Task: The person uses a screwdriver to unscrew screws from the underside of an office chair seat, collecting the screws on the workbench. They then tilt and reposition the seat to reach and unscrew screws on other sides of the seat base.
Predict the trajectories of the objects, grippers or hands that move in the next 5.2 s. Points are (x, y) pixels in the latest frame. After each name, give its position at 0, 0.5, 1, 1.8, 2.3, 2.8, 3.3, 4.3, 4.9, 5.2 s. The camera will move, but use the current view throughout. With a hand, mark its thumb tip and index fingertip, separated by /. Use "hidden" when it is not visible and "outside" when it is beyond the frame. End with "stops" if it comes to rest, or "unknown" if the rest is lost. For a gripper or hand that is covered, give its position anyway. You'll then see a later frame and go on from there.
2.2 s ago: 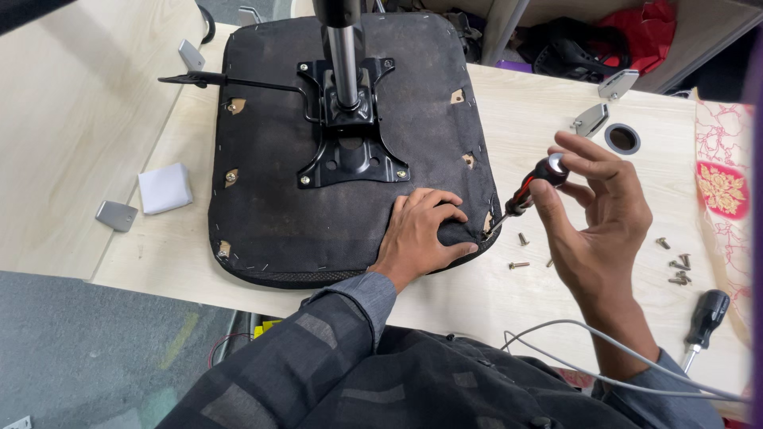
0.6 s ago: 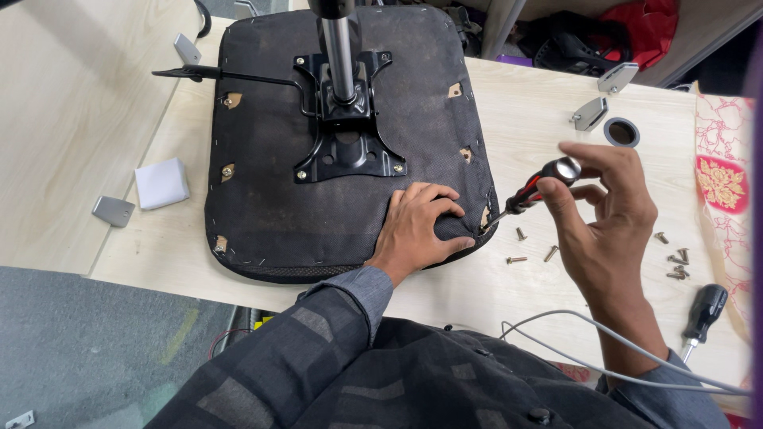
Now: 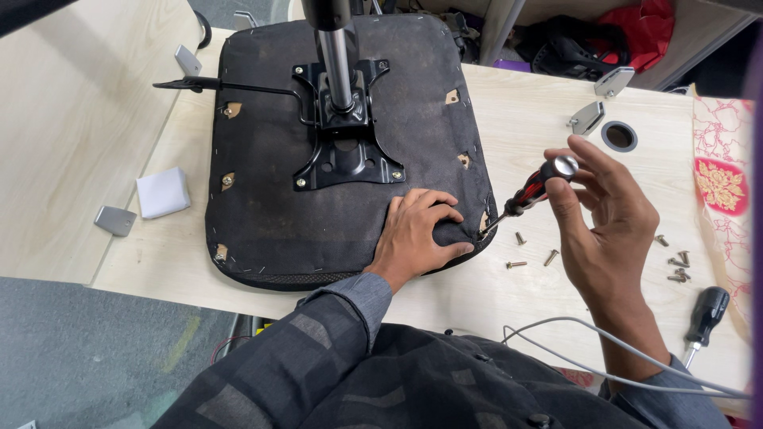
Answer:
left hand: (470, 254)/(457, 228) (471, 252)/(457, 226) (472, 254)/(458, 228) (472, 254)/(458, 229) (473, 247)/(459, 227) (481, 245)/(478, 235) stops
right hand: (551, 182)/(568, 146) (548, 184)/(559, 147) (539, 185)/(550, 148) (534, 185)/(549, 153) (535, 187)/(556, 156) (533, 183)/(565, 162) (526, 181)/(556, 161) (555, 184)/(548, 141) (544, 179)/(554, 154) (543, 191)/(558, 138)

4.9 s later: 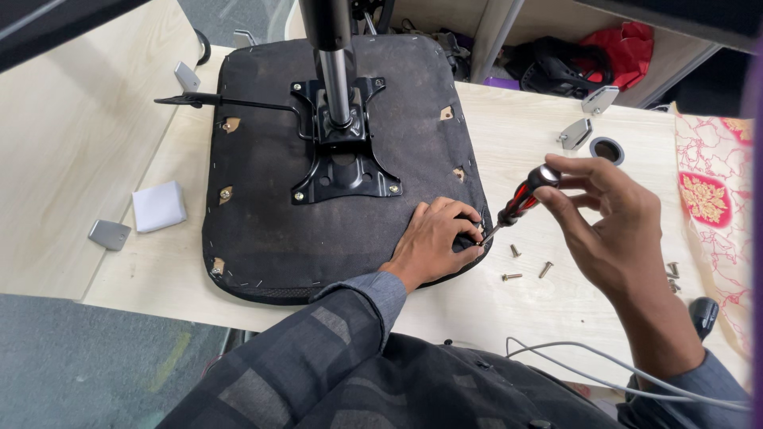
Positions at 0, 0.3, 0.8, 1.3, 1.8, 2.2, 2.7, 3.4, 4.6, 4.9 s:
right hand: (541, 191)/(550, 166) (541, 202)/(554, 151) (531, 196)/(540, 156) (526, 195)/(538, 161) (535, 189)/(554, 164) (550, 195)/(543, 152) (544, 183)/(550, 157) (538, 206)/(534, 168) (545, 210)/(532, 161) (527, 200)/(541, 163)

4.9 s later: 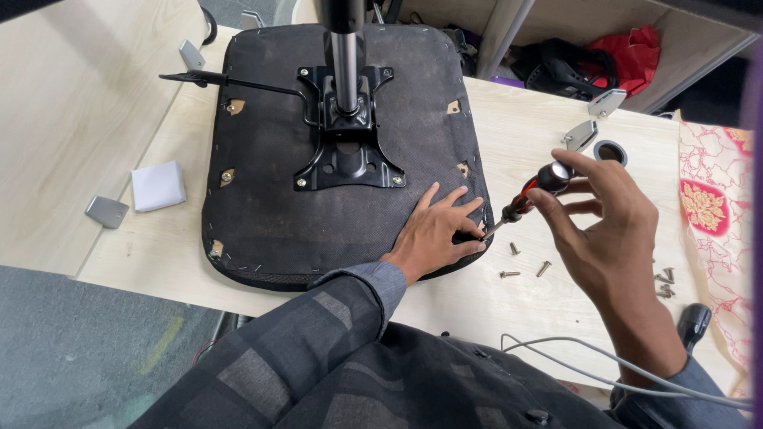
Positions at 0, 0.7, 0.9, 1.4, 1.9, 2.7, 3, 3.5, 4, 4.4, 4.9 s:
left hand: (482, 251)/(479, 243) (482, 251)/(478, 243) (482, 250)/(478, 243) (483, 251)/(479, 242) (478, 248)/(477, 244) (479, 245)/(484, 224) (478, 246)/(480, 236) (480, 251)/(480, 229) (484, 256)/(486, 216) stops
right hand: (537, 195)/(553, 158) (549, 199)/(550, 153) (554, 198)/(549, 164) (559, 208)/(549, 173) (554, 204)/(559, 159) (528, 195)/(547, 165) (539, 189)/(551, 151) (534, 187)/(550, 151) (540, 197)/(554, 161) (553, 190)/(548, 160) (538, 190)/(553, 169)

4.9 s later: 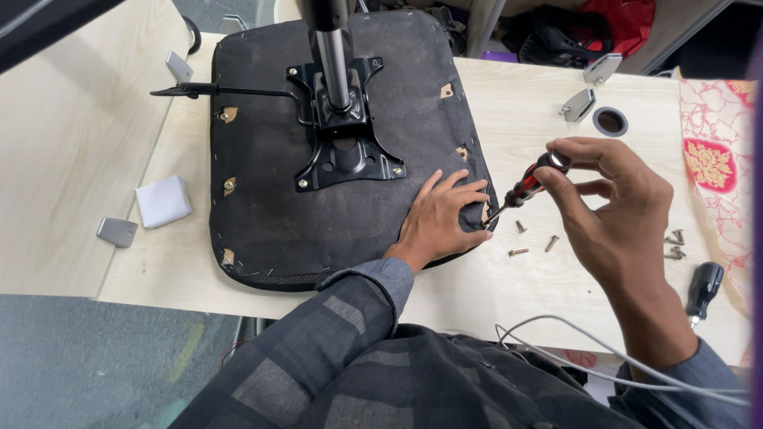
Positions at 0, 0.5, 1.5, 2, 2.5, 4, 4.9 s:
left hand: (487, 240)/(484, 202) (488, 240)/(484, 202) (488, 239)/(484, 202) (487, 238)/(484, 204) (487, 237)/(481, 203) (488, 240)/(479, 223) (489, 237)/(480, 227)
right hand: (540, 170)/(554, 148) (527, 172)/(557, 155) (533, 166)/(539, 122) (547, 162)/(550, 148) (541, 160)/(549, 147) (547, 157)/(553, 142) (541, 164)/(547, 142)

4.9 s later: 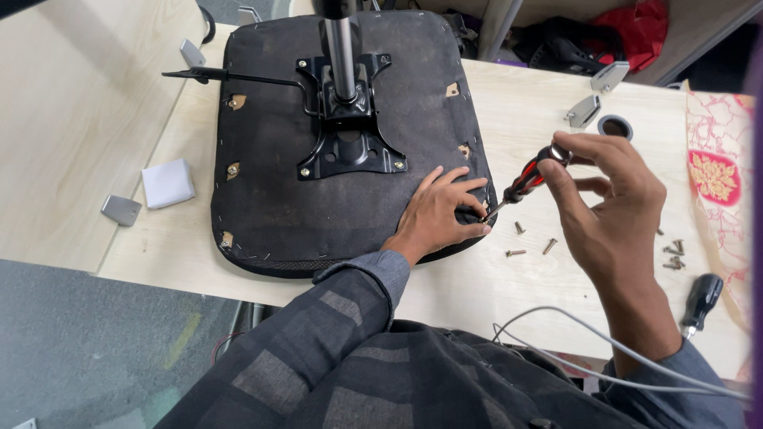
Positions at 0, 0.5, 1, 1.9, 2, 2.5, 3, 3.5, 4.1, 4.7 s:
right hand: (543, 160)/(551, 139) (552, 157)/(555, 140) (541, 157)/(548, 140) (547, 158)/(556, 140) (543, 161)/(561, 138) (549, 154)/(556, 139) (535, 157)/(548, 128) (527, 170)/(543, 150) (531, 171)/(528, 146) (525, 167)/(543, 129)

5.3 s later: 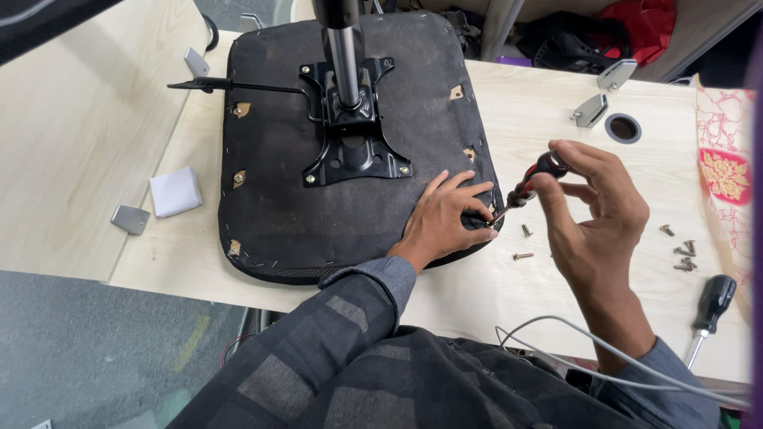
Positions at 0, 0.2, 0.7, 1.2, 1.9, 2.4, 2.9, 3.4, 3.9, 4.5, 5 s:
right hand: (535, 176)/(552, 153) (539, 170)/(558, 160) (543, 171)/(553, 169) (544, 167)/(552, 170) (543, 167)/(566, 158) (551, 170)/(556, 144) (548, 173)/(549, 156) (534, 161)/(560, 147) (526, 168)/(534, 151) (524, 164)/(546, 149) (540, 168)/(551, 153)

